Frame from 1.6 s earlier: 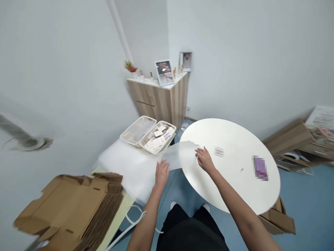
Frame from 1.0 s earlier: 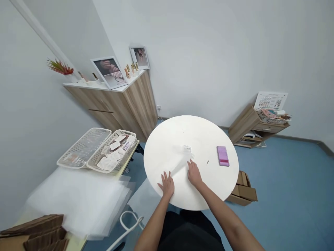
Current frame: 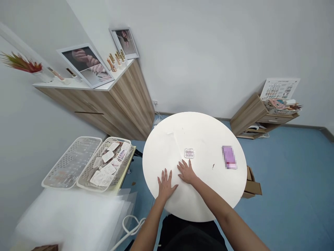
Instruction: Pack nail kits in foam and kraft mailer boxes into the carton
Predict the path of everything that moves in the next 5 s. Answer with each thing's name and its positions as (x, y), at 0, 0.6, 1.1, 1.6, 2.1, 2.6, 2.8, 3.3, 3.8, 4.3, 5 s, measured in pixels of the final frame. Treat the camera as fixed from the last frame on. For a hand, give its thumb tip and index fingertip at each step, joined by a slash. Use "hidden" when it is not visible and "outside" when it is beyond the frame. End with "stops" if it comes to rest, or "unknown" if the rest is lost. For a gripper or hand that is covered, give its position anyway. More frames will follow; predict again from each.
white foam sheet: (171, 167) (181, 166) (181, 166) (181, 166) (186, 176) (191, 175) (191, 170) (185, 158) (184, 153) (184, 162) (185, 171)
small clear nail kit case: (189, 153) (193, 152) (201, 154) (186, 169) (186, 176) (186, 176) (186, 176) hidden hidden hidden hidden
left hand: (176, 183)/(171, 171) (181, 182)/(176, 164) (188, 182)/(184, 163) (183, 186)/(177, 170) (183, 206)/(183, 193) (181, 189)/(182, 191) (180, 178)/(180, 180) (184, 180)/(189, 172) (183, 179)/(186, 168) (183, 186)/(186, 176) (175, 181)/(175, 178)
right hand: (178, 174)/(176, 166) (197, 158)/(196, 149) (201, 158)/(204, 151) (189, 175)/(187, 163) (191, 192)/(189, 183) (197, 191)/(194, 190) (196, 178)/(195, 179) (194, 165)/(194, 166) (189, 169)/(188, 163) (193, 184)/(187, 177) (189, 178)/(189, 175)

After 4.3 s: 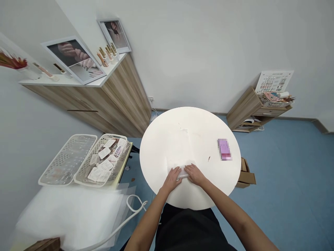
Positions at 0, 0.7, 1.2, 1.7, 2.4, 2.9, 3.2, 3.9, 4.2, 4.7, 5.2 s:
white foam sheet: (179, 155) (179, 163) (177, 161) (180, 162) (183, 169) (181, 167) (182, 165) (180, 165) (177, 166) (176, 168) (181, 164)
left hand: (180, 178)/(182, 170) (172, 174)/(171, 172) (174, 180)/(178, 167) (177, 178)/(181, 166) (181, 184)/(181, 179) (172, 174)/(172, 169) (177, 178)/(183, 168) (181, 183)/(186, 171) (179, 182)/(184, 170) (170, 176)/(166, 174) (179, 171)/(179, 172)
right hand: (189, 176)/(183, 170) (185, 171)/(185, 168) (184, 168)/(183, 161) (187, 176)/(181, 167) (190, 182)/(187, 178) (187, 168)/(187, 165) (190, 167)/(194, 161) (189, 173)/(188, 171) (186, 180)/(184, 169) (185, 182)/(181, 173) (184, 181)/(181, 172)

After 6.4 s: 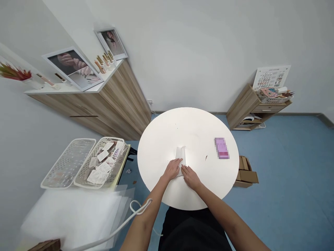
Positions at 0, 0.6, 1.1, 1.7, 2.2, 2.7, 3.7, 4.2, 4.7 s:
white foam sheet: (181, 160) (180, 159) (179, 154) (181, 153) (183, 146) (185, 149) stops
left hand: (178, 167)/(182, 160) (174, 167)/(177, 161) (175, 158)/(175, 151) (178, 168)/(180, 158) (182, 158)/(180, 148) (127, 220)/(128, 212) outside outside outside
right hand: (185, 176)/(180, 169) (183, 172)/(181, 168) (182, 153)/(180, 152) (185, 161)/(183, 154) (187, 151)/(185, 145) (150, 175)/(146, 169) outside outside outside

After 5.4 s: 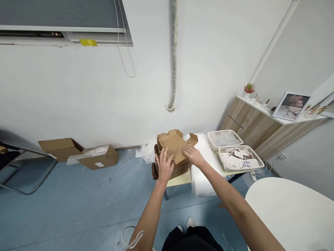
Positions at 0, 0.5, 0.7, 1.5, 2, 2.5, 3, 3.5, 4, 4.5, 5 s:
flat kraft mailer blank: (176, 145) (150, 147) (139, 161) (141, 205) (141, 205) (141, 205) (141, 205) (141, 205) (141, 205) hidden hidden
kraft mailer box: hidden (173, 149) (173, 149) (172, 148) (172, 145) (189, 143) (293, 198) outside outside (298, 245) (297, 240)
left hand: (171, 161)/(174, 157) (147, 162)/(152, 158) (130, 174)/(136, 169) (177, 167)/(175, 163) (173, 160)/(175, 160) (175, 155)/(175, 148) (250, 188)/(257, 188) (260, 231)/(265, 238) outside outside outside
right hand: (186, 154)/(180, 152) (188, 157)/(184, 148) (171, 163)/(167, 160) (182, 165)/(180, 160) (182, 156)/(179, 157) (200, 147)/(192, 144) (307, 219)/(294, 202) outside outside outside outside

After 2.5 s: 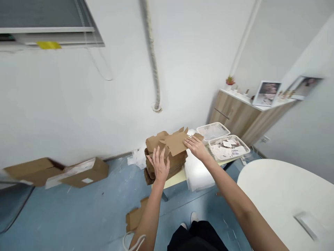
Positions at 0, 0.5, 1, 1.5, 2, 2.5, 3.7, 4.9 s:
kraft mailer box: (178, 142) (276, 176) (292, 225) (291, 224) (286, 216) (285, 212) (281, 212) (282, 211)
left hand: (166, 157)/(165, 149) (240, 175)/(246, 174) (254, 212)/(258, 217) (264, 236)/(277, 230) (271, 231)/(277, 235) (272, 230)/(274, 234) (271, 230)/(271, 235) (274, 231)/(284, 214)
right hand: (189, 145)/(182, 142) (289, 193)/(278, 180) outside/(283, 237) outside/(276, 247) (280, 239)/(275, 237) (298, 250)/(294, 244) (298, 223)/(294, 222) (300, 236)/(293, 233)

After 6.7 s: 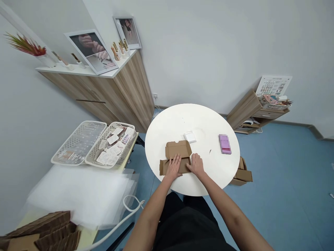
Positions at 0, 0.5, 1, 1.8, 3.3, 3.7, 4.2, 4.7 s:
kraft mailer box: (177, 158) (180, 158) (180, 158) (179, 157) (176, 156) (173, 151) (172, 147) (174, 146)
left hand: (183, 173)/(182, 156) (172, 167)/(171, 155) (169, 161)/(170, 158) (162, 159)/(164, 159) (176, 169)/(174, 157) (176, 165)/(171, 152) (175, 161)/(168, 148) (176, 161)/(170, 147)
right hand: (187, 163)/(190, 158) (182, 176)/(181, 157) (182, 176)/(181, 156) (182, 176)/(181, 156) (185, 173)/(177, 155) (180, 158)/(179, 146) (189, 138)/(192, 133) (190, 138)/(192, 136)

